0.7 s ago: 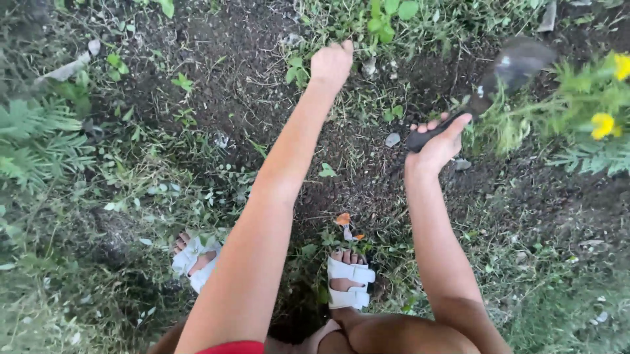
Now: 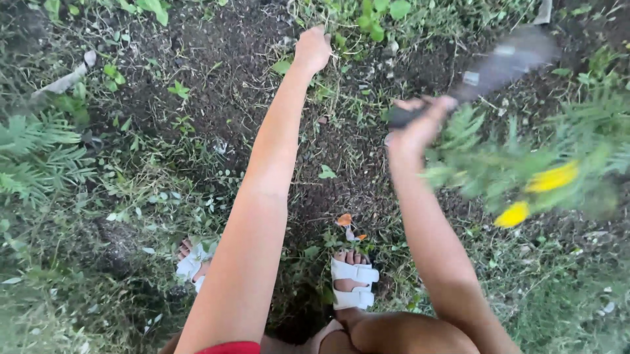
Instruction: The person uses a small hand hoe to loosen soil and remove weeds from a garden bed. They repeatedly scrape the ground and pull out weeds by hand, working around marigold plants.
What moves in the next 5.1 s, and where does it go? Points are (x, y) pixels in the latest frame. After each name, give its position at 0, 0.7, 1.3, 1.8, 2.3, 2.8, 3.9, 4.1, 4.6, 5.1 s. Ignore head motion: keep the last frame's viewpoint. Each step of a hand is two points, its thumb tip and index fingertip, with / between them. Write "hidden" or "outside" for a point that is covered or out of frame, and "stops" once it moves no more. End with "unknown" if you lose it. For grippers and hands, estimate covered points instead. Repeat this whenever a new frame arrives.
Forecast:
broad dark blade tool with black handle: (472, 82) (379, 67) (426, 70) (423, 107) (452, 127) (389, 174) (356, 159) (408, 146) (416, 142) (353, 137)
clump of leafy green weeds: (317, 41) (311, 42) (277, 80) (245, 97) (277, 110) (277, 110) (277, 110) (277, 110) (277, 110) (264, 92)
left hand: (328, 36)/(326, 33) (321, 45)/(323, 45) (279, 87)/(284, 79) (321, 55)/(323, 38) (367, 100)/(371, 99) (374, 119)/(346, 111) (327, 97)/(325, 83) (361, 116)/(338, 85) (305, 89)/(314, 87) (304, 83)/(308, 82)
right hand: (451, 100)/(427, 100) (386, 88)/(378, 104) (400, 98)/(381, 122) (405, 127)/(394, 143) (427, 156)/(408, 168) (385, 196)/(380, 211) (357, 185)/(360, 192) (388, 182)/(387, 188) (384, 170)/(385, 172) (353, 160)/(350, 164)

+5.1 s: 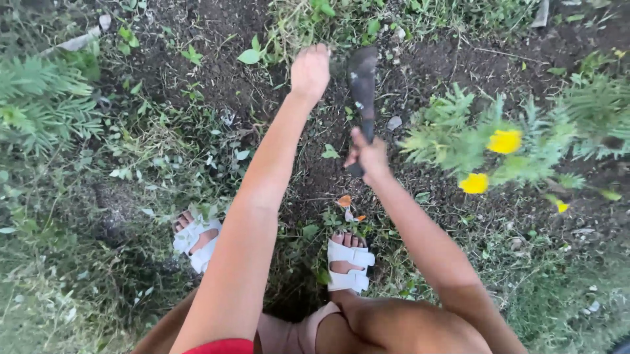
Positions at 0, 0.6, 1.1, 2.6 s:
broad dark blade tool with black handle: (364, 108) (438, 81) (397, 49) outside
clump of leafy green weeds: (293, 29) (308, 11) (268, 22) (294, 17)
left hand: (317, 58)/(322, 58) (330, 53)/(329, 42) (277, 66)/(280, 64) (352, 15)/(355, 12)
right hand: (363, 131)/(360, 135) (428, 110)/(408, 118) (374, 81)/(369, 87) (460, 9)/(448, 11)

